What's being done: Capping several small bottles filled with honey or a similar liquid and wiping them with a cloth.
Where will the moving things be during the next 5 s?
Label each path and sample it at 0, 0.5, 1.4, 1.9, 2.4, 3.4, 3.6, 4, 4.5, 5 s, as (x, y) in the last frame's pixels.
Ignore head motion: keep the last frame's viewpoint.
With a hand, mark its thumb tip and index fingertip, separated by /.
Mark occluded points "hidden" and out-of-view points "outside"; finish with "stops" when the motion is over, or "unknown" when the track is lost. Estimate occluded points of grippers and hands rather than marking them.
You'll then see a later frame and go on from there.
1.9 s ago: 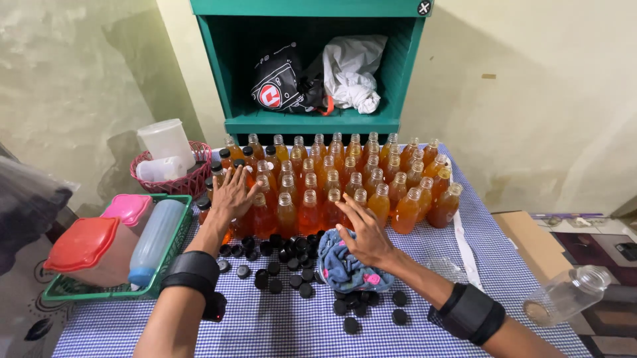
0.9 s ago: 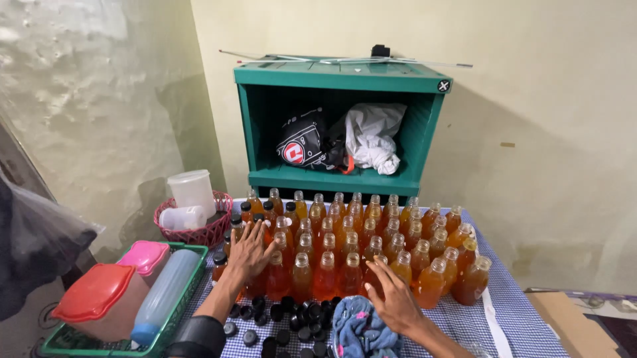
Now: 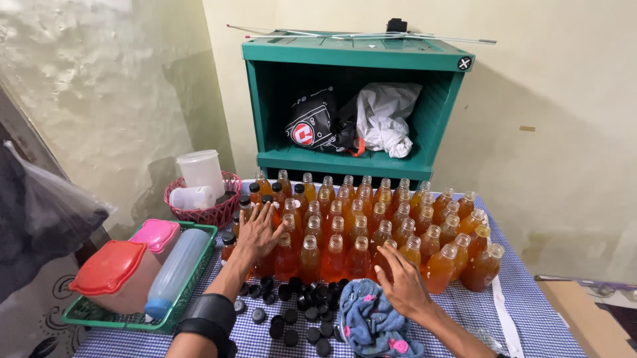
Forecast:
right hand: (378, 269)/(382, 247) (378, 268)/(382, 246) (394, 255)/(401, 236) (392, 257)/(398, 241) (392, 257)/(397, 240) (400, 258)/(406, 238) (399, 257)/(407, 236) (401, 257)/(409, 232) (401, 256)/(408, 232) (405, 255)/(411, 233)

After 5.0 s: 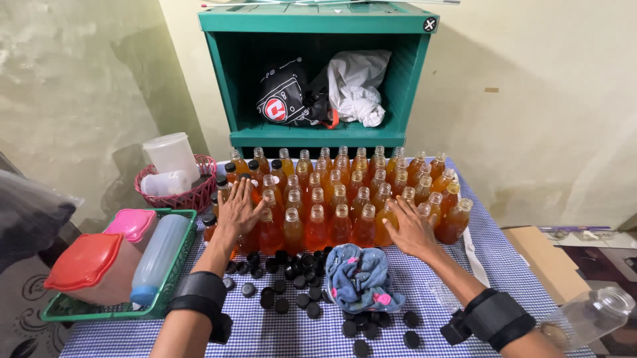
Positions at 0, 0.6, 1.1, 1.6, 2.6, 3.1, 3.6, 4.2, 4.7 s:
small bottle of amber liquid: (272, 189) (272, 189) (272, 189) (272, 189) (271, 192) (269, 179) (277, 166) (302, 204) (325, 232)
blue cloth with pink spots: (359, 278) (359, 278) (359, 278) (359, 278) (359, 278) (359, 278) (359, 278) (351, 278) (384, 263)
left hand: (266, 199)/(246, 178) (264, 196)/(244, 179) (257, 197)/(242, 179) (269, 198)/(268, 185) (272, 184)/(269, 178) (267, 162)/(266, 159) (278, 141)/(278, 129) (300, 178)/(310, 169) (328, 208)/(328, 203)
right hand: (386, 221)/(390, 200) (386, 227)/(392, 198) (389, 230)/(395, 203) (392, 236)/(397, 225) (403, 245)/(405, 237) (403, 242)/(407, 236) (374, 273)/(369, 235) (364, 282)/(349, 266) (412, 234)/(398, 228)

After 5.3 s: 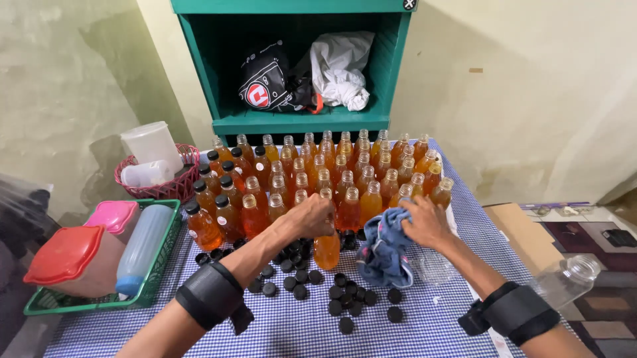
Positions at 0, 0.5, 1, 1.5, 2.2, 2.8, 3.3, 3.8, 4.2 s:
black bottle cap: hidden hidden hidden (359, 272) (331, 225) stops
left hand: (332, 231)/(328, 221) (334, 241)/(330, 227) (326, 249)/(332, 232) (311, 242)/(314, 223) (306, 246)/(307, 225) (316, 252)/(316, 236) stops
right hand: (406, 221)/(402, 204) (372, 247)/(367, 228) (360, 308)/(355, 292) (359, 283)/(349, 274) (338, 231)/(326, 221) (337, 235)/(325, 227) (336, 235)/(334, 228) (333, 237)/(327, 225) (330, 235)/(328, 226)

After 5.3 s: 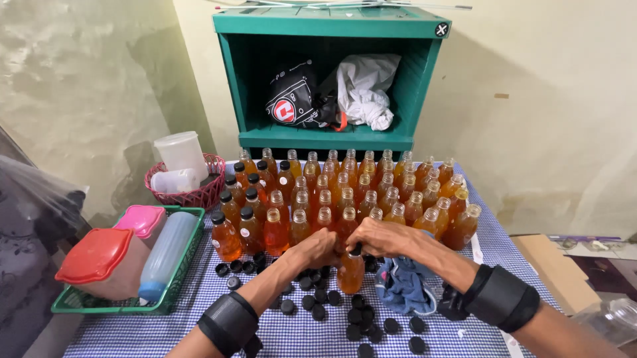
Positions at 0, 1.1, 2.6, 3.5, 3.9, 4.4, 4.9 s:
small bottle of amber liquid: (350, 271) (352, 271) (349, 233) (376, 241) (365, 227) (377, 237) (377, 236)
blue cloth with pink spots: (406, 283) (406, 283) (398, 234) (400, 243) (389, 248) (394, 254) (387, 272)
black bottle cap: (354, 249) (356, 248) (345, 198) (378, 204) (366, 189) (381, 199) (381, 203)
left hand: (342, 270)/(340, 256) (342, 271)/(340, 258) (354, 211)/(351, 203) (382, 219)/(380, 210) (371, 201)/(369, 199) (383, 210)/(381, 206) (383, 220)/(381, 207)
right hand: (363, 252)/(348, 246) (350, 257)/(354, 241) (413, 232)/(419, 201) (395, 225)/(405, 203) (381, 245)/(382, 229) (394, 240)/(400, 223) (398, 235)/(396, 221)

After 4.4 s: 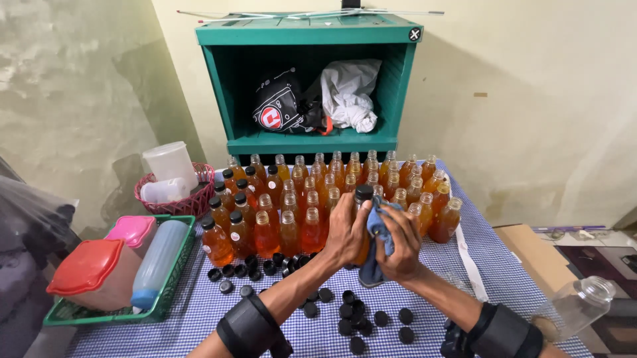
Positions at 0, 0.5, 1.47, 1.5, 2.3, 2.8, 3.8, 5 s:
small bottle of amber liquid: (362, 229) (362, 227) (369, 231) (369, 230) (372, 224) (361, 215) (363, 236) (359, 240)
blue cloth with pink spots: (376, 242) (372, 261) (381, 274) (381, 274) (378, 276) (377, 257) (371, 277) (373, 279)
black bottle cap: (364, 192) (365, 196) (376, 205) (378, 204) (383, 196) (361, 184) (366, 211) (364, 205)
left hand: (367, 202)/(365, 199) (366, 211)/(364, 199) (386, 226)/(378, 205) (389, 229)/(379, 205) (380, 218)/(377, 197) (370, 203)/(358, 189) (364, 226)/(363, 209) (367, 225)/(364, 210)
right hand: (378, 231)/(383, 214) (383, 227)/(381, 213) (389, 221)/(387, 211) (388, 222)/(386, 213) (360, 255)/(381, 208) (370, 241)/(383, 208) (378, 227)/(377, 220) (382, 222)/(380, 214)

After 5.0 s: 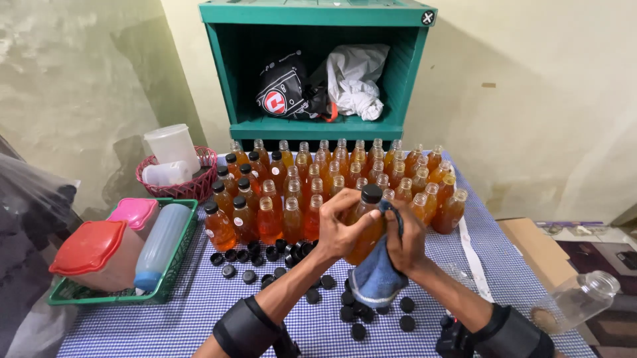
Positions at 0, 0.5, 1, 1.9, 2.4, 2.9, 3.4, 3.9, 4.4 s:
small bottle of amber liquid: (365, 229) (366, 226) (372, 213) (367, 227) (361, 224) (366, 222) (353, 218) (364, 228) (361, 226)
blue cloth with pink spots: (379, 268) (374, 281) (383, 265) (380, 259) (374, 276) (371, 279) (374, 250) (376, 268) (371, 281)
black bottle cap: (371, 194) (372, 192) (373, 186) (373, 201) (363, 188) (367, 187) (351, 181) (366, 200) (362, 195)
left hand: (375, 214)/(373, 199) (372, 213)/(372, 196) (383, 209)/(373, 189) (374, 217)/(369, 196) (360, 203)/(365, 195) (363, 204)/(366, 191) (350, 200)/(349, 190) (363, 218)/(360, 203) (358, 212)/(360, 198)
right hand: (388, 212)/(387, 204) (352, 263)/(375, 208) (366, 241)/(390, 203) (383, 225)/(389, 212) (368, 242)/(380, 216) (358, 257)/(383, 217) (365, 245)/(374, 227) (380, 216)/(382, 208) (383, 219)/(375, 219)

